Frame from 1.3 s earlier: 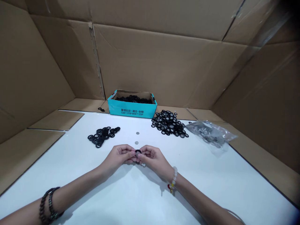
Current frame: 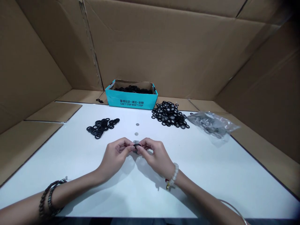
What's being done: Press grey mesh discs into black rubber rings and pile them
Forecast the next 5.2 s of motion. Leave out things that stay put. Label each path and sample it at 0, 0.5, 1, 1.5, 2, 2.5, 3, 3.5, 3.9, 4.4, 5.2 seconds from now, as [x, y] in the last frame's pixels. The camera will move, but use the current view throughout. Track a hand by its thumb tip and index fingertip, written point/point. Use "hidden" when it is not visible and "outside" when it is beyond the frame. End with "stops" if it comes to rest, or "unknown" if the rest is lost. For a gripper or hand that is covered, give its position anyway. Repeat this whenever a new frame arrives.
left hand: [134, 146]/[134, 149] [134, 145]/[134, 148] [135, 146]/[134, 148] [139, 146]/[136, 149] [141, 151]/[137, 154] [141, 147]/[137, 151] [140, 149]/[137, 152] [138, 147]/[136, 151] [139, 149]/[137, 152] [138, 147]/[136, 150] [141, 148]/[138, 150]
right hand: [139, 147]/[138, 151] [138, 146]/[137, 150] [138, 148]/[137, 152] [137, 147]/[141, 150] [139, 141]/[140, 148] [137, 146]/[140, 150] [138, 150]/[140, 155] [140, 150]/[144, 156] [141, 151]/[145, 156] [141, 150]/[144, 155] [139, 147]/[142, 150]

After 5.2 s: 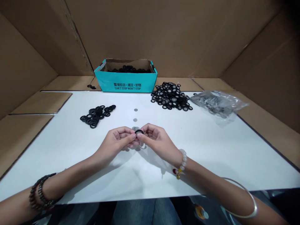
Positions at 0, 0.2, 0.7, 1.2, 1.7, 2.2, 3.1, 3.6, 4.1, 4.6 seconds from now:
black rubber ring with grey mesh disc: [139, 133] [139, 133] [136, 138] [136, 137] [138, 139] [138, 136] [138, 139] [139, 139] [138, 137] [134, 140]
left hand: [138, 136]/[136, 137] [137, 135]/[135, 136] [137, 139]/[136, 143] [134, 135]/[134, 139] [138, 138]/[134, 140] [140, 139]/[135, 138] [135, 138]/[133, 143] [137, 138]/[134, 143] [135, 136]/[133, 139] [137, 138]/[128, 130]
right hand: [136, 134]/[140, 137] [136, 134]/[138, 136] [135, 139]/[137, 143] [136, 140]/[142, 144] [136, 141]/[144, 144] [137, 131]/[139, 137] [133, 141]/[140, 145] [136, 140]/[143, 145] [140, 141]/[134, 134] [139, 144]/[129, 134]

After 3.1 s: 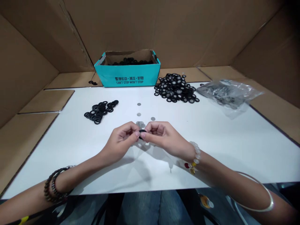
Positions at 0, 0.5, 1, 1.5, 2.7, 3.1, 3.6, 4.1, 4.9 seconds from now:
black rubber ring with grey mesh disc: [142, 133] [144, 134] [143, 132] [139, 134] [174, 98] hidden hidden hidden hidden
black rubber ring: hidden hidden hidden hidden hidden [106, 111] [123, 110] [135, 123] [138, 127]
grey mesh disc: [153, 119] [153, 119] [153, 119] [153, 119] [153, 119] [152, 117] [147, 123] [138, 132] [138, 129]
left hand: [140, 133]/[138, 137] [142, 132]/[139, 138] [140, 130]/[138, 133] [142, 133]/[132, 125] [101, 107]/[102, 109] [111, 102]/[112, 106] [121, 109]/[125, 112] [134, 121]/[134, 125] [139, 128]/[138, 129]
right hand: [138, 135]/[145, 139] [141, 134]/[149, 140] [145, 136]/[139, 129] [144, 138]/[134, 129] [172, 102]/[173, 95] [154, 120]/[151, 121] [157, 184]/[154, 167] [139, 137]/[142, 138] [136, 127]/[141, 128]

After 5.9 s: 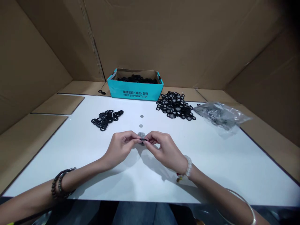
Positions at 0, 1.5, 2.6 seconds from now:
left hand: [139, 140]/[142, 142] [141, 143]/[141, 146] [143, 145]/[140, 145]
right hand: [145, 141]/[145, 145] [145, 144]/[146, 150] [144, 145]/[147, 153]

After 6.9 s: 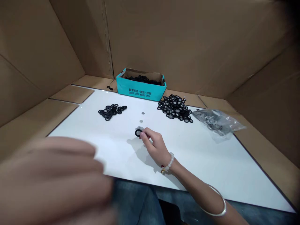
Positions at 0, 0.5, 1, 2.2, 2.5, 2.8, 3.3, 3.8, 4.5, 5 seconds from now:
black rubber ring: [139, 133] [144, 128] [144, 131] [142, 133] [142, 132] [148, 121] [165, 111] hidden hidden hidden
grey mesh disc: [139, 133] [144, 129] [144, 131] [142, 133] [142, 132] [148, 121] hidden hidden hidden hidden
black rubber ring: hidden hidden hidden hidden hidden hidden hidden [120, 107] [138, 123] [137, 122]
right hand: [142, 134]/[142, 141] [148, 128]/[147, 137] [147, 127]/[146, 137] [142, 134]/[142, 132] [142, 136]/[139, 127] [148, 122]/[148, 119] [165, 114]/[165, 109] [142, 131]/[143, 131] [144, 124]/[144, 128] [143, 126]/[141, 128]

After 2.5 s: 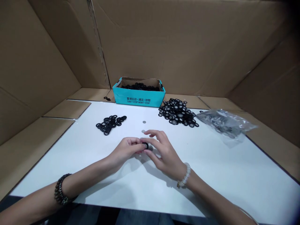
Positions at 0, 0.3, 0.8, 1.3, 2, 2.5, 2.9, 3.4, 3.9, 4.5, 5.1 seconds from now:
black rubber ring: [146, 146] [151, 131] [167, 118] hidden hidden hidden hidden hidden hidden hidden hidden
grey mesh disc: [145, 146] [151, 131] hidden hidden hidden hidden hidden hidden hidden hidden hidden
black rubber ring: hidden hidden hidden [118, 118] [140, 135] [138, 133] [142, 135] [143, 137] [142, 138] [142, 140] [140, 140]
left hand: [146, 146]/[143, 152] [141, 132]/[141, 137] [114, 121]/[112, 122] [120, 118]/[118, 119] [140, 133]/[138, 135] [138, 132]/[137, 135] [141, 136]/[140, 138] [144, 138]/[144, 141] [140, 138]/[140, 140] [144, 139]/[141, 140] [139, 140]/[140, 143]
right hand: [146, 151]/[141, 141] [150, 132]/[151, 129] [167, 121]/[167, 115] [145, 142]/[146, 142] [146, 134]/[147, 139] [146, 137]/[143, 139] [143, 137]/[146, 137] [143, 136]/[144, 140] [144, 139]/[145, 143] [141, 143]/[146, 145] [144, 142]/[147, 148]

